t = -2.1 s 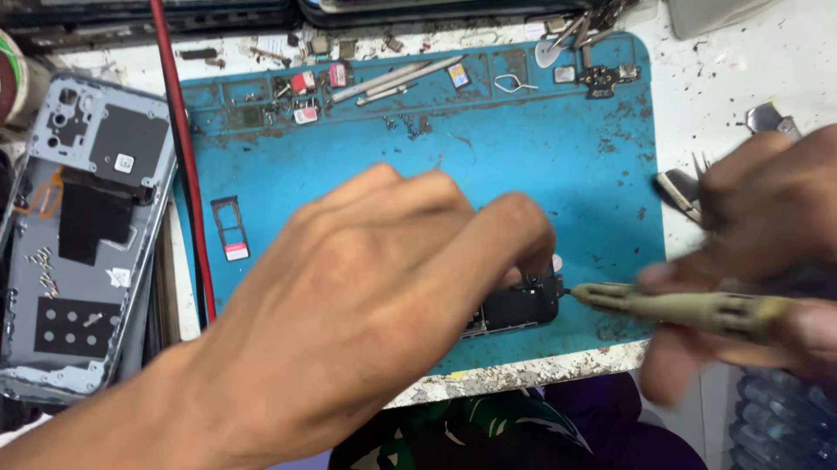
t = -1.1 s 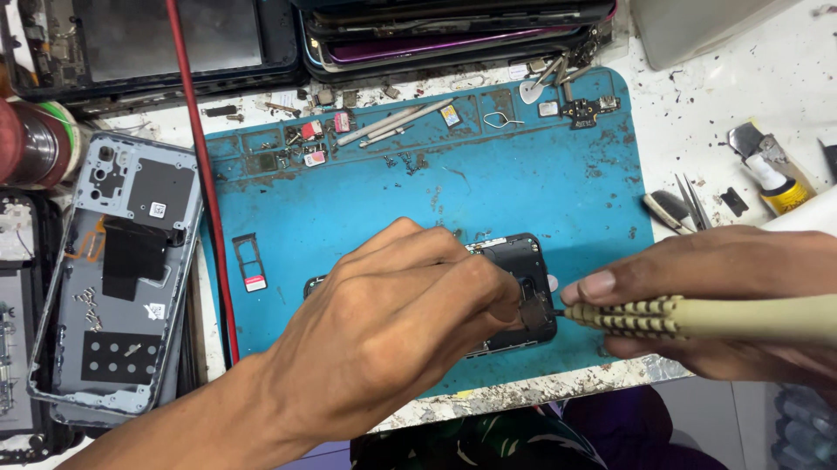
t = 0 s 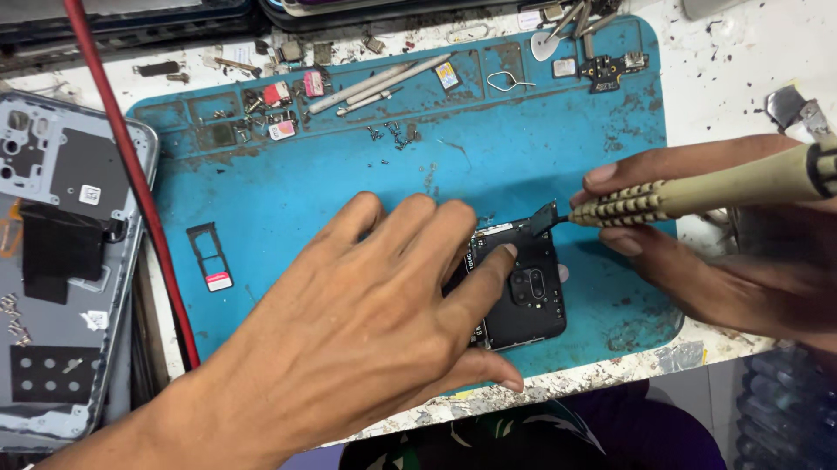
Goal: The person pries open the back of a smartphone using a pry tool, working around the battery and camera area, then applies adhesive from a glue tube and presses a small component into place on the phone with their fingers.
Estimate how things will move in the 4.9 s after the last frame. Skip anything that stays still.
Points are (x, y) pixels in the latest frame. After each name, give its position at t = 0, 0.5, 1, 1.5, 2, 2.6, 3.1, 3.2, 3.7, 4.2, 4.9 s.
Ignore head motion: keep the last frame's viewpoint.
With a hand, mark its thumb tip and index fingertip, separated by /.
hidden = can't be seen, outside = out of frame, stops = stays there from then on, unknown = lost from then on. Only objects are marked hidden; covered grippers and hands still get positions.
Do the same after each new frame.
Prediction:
beige precision screwdriver: (700, 193) (693, 203) (690, 206) (686, 215) (652, 177) (654, 166) (651, 192) (649, 190) (641, 193) (656, 201) (753, 143)
small black cover plate: (541, 221) (543, 224) (541, 223) (546, 222) (559, 196) (556, 203) (580, 208) (580, 208) (579, 206) (553, 214) (581, 228)
left hand: (512, 385)/(488, 245) (506, 383)/(487, 249) (501, 386)/(484, 252) (357, 238)/(367, 185) (149, 191)/(99, 193) (210, 187)/(158, 186) (214, 168)/(148, 173) (216, 167)/(152, 172) (206, 183)/(159, 188) (211, 158)/(191, 118) (418, 300)/(451, 260)
right hand: (616, 218)/(627, 181) (611, 226)/(597, 194) (600, 236)/(588, 200) (607, 233)/(609, 182) (636, 161)/(629, 142) (629, 156)/(627, 120) (613, 202)/(602, 161) (608, 199)/(596, 159) (601, 219)/(586, 175) (610, 229)/(599, 183) (695, 195)/(667, 148)

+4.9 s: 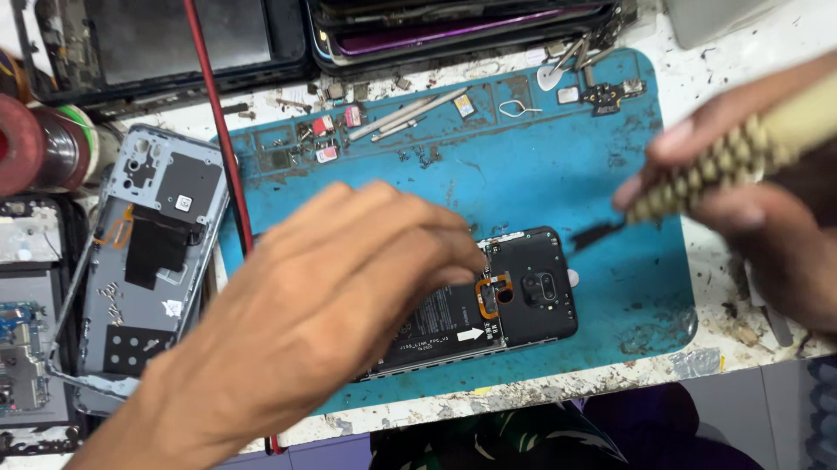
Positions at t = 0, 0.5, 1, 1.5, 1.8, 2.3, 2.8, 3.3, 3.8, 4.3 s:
beige precision screwdriver: (745, 154) (706, 333) (686, 299) (700, 263) (708, 333) (680, 365) (690, 396) (721, 368) (747, 353) (745, 357)
small black cover plate: (591, 236) (535, 333) (518, 274) (588, 290) (577, 337) (559, 340) (557, 344) (563, 337) (564, 325) (554, 330)
left hand: (438, 293)/(464, 256) (501, 357)/(476, 333) (491, 295)/(478, 273) (490, 286)/(472, 227) (463, 290)/(454, 257) (460, 287)/(452, 255) (455, 282)/(442, 260) (488, 335)/(441, 303) (504, 376)/(498, 343) (505, 366)/(503, 336)
right hand: (694, 203)/(667, 162) (695, 359)/(640, 303) (612, 316)/(568, 265) (661, 279)/(640, 225) (656, 366)/(631, 315) (634, 382)/(589, 333) (748, 432)/(618, 356) (660, 374)/(607, 329) (657, 314)/(646, 311) (683, 323)/(643, 316)

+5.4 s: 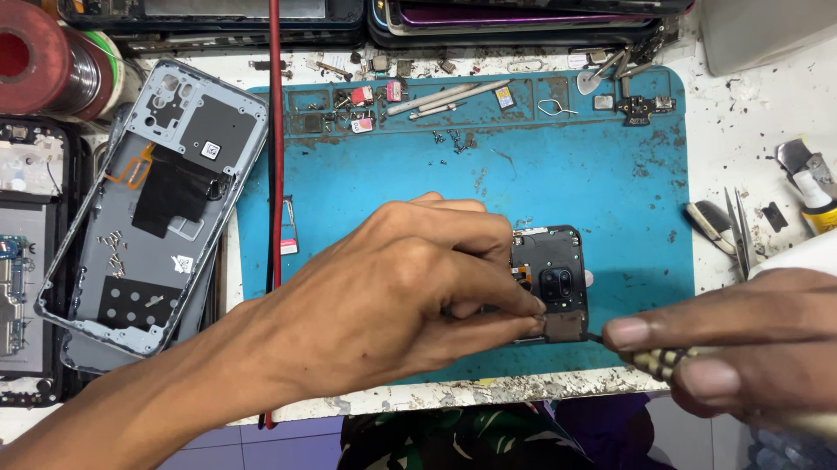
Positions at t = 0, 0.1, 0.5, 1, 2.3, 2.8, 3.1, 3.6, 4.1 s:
beige precision screwdriver: (719, 379) (720, 384) (723, 369) (692, 367) (694, 396) (694, 381) (686, 389) (684, 396) (687, 414)
small black cover plate: (564, 326) (566, 322) (562, 320) (573, 343) (574, 344) (573, 343) (578, 340) (576, 346) (577, 350)
left hand: (514, 343)/(518, 318) (521, 343)/(527, 318) (519, 362)/(527, 291) (509, 388)/(519, 290) (499, 336)/(481, 313) (476, 300)/(476, 289) (491, 324)/(508, 312) (507, 400)/(497, 338) (506, 405)/(495, 343)
right hand: (726, 362)/(702, 349) (721, 356)/(686, 351) (667, 296)/(646, 276) (640, 387)/(619, 331) (668, 422)/(663, 371) (679, 430)/(666, 373) (680, 435)/(671, 364) (681, 436)/(655, 361) (696, 433)/(648, 356)

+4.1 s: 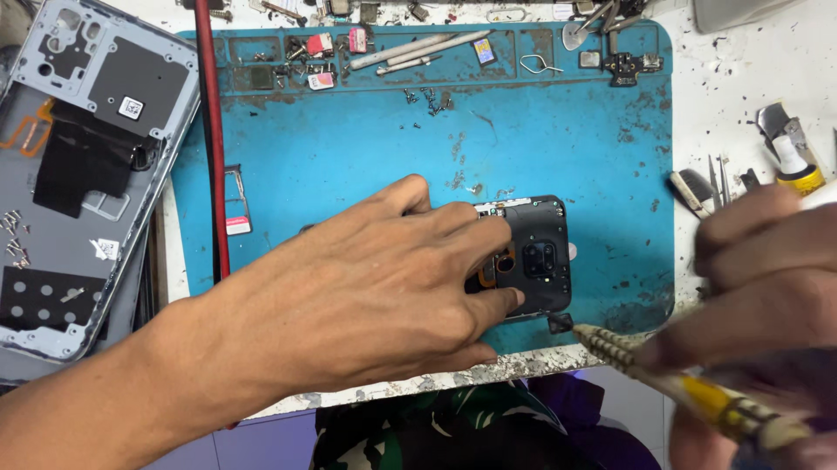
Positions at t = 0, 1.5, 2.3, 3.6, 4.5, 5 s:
beige precision screwdriver: (687, 388) (631, 138) (615, 178) stops
fingerprint sensor with orange flex cable: (494, 268) (490, 265) hidden (501, 281) stops
left hand: (487, 383)/(473, 319) (463, 281)/(475, 249) (434, 351)/(411, 304) (445, 295)/(437, 267) (464, 317)/(476, 274) (468, 316)/(460, 270)
right hand: (678, 400)/(633, 326) (650, 205)/(625, 160) (587, 277)/(530, 263) (564, 305)/(519, 290) (590, 280)/(526, 285) (565, 279)/(520, 289)

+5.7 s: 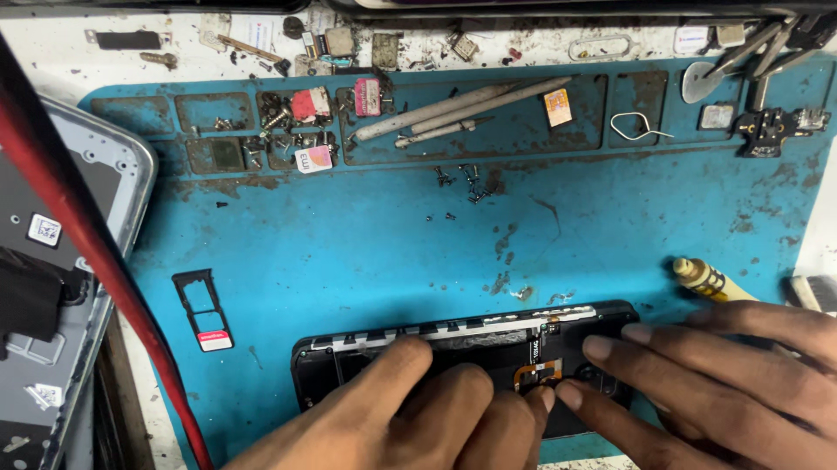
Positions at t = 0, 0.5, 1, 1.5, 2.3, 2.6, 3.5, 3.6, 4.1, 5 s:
beige precision screwdriver: (719, 286) (719, 286) (719, 286) (719, 286) (719, 286) (719, 286) (719, 286) (719, 286) (739, 314) outside
fingerprint sensor with orange flex cable: (536, 375) (536, 372) (548, 372) (543, 386) (535, 409) (507, 394) (544, 403) stops
left hand: (475, 411)/(469, 388) (446, 404)/(473, 369) (484, 411)/(475, 364) (480, 422)/(467, 437) (460, 449)/(460, 448) (489, 381)/(463, 396) outside/(544, 383) outside outside/(581, 431) outside/(620, 427)
right hand: (608, 394)/(569, 405) (615, 398)/(566, 404) (610, 402)/(558, 409) (598, 395)/(565, 402) (634, 403)/(598, 374) (750, 458)/(719, 389) outside outside (729, 359)/(828, 337) (809, 340)/outside

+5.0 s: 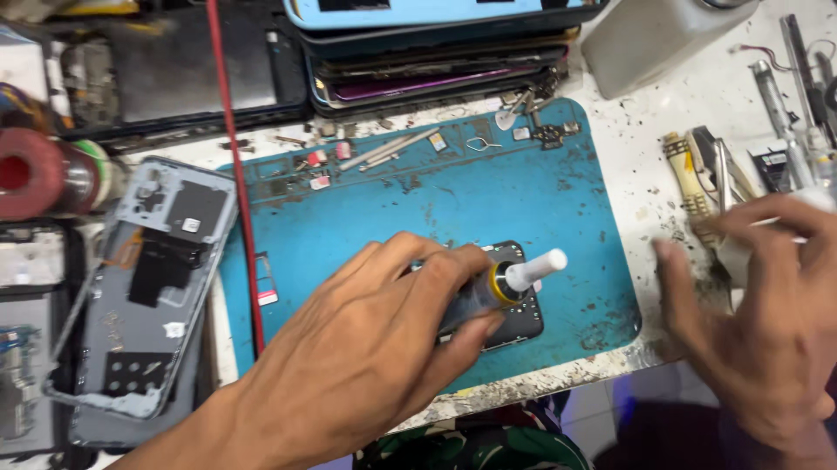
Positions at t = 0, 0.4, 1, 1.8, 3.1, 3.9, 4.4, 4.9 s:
yellow glue tube: (473, 298) (476, 291) (580, 185) (604, 236) (631, 206) (600, 270) (602, 272) (605, 260)
white glue cap: (539, 268) (512, 251) (466, 221) (458, 294) hidden hidden hidden hidden
left hand: (490, 333)/(486, 255) (471, 335)/(468, 265) (454, 263)/(451, 202) (498, 316)/(479, 246) (455, 331)/(460, 285) (475, 374)/(459, 353) (468, 372)/(453, 351) (465, 373)/(459, 338)
right hand: (653, 249)/(705, 230) (517, 341)/(525, 279) (558, 220)/(545, 164) (601, 274)/(567, 246) (652, 197)/(581, 223) (595, 269)/(544, 284) (598, 274)/(546, 286) (611, 247)/(553, 269)

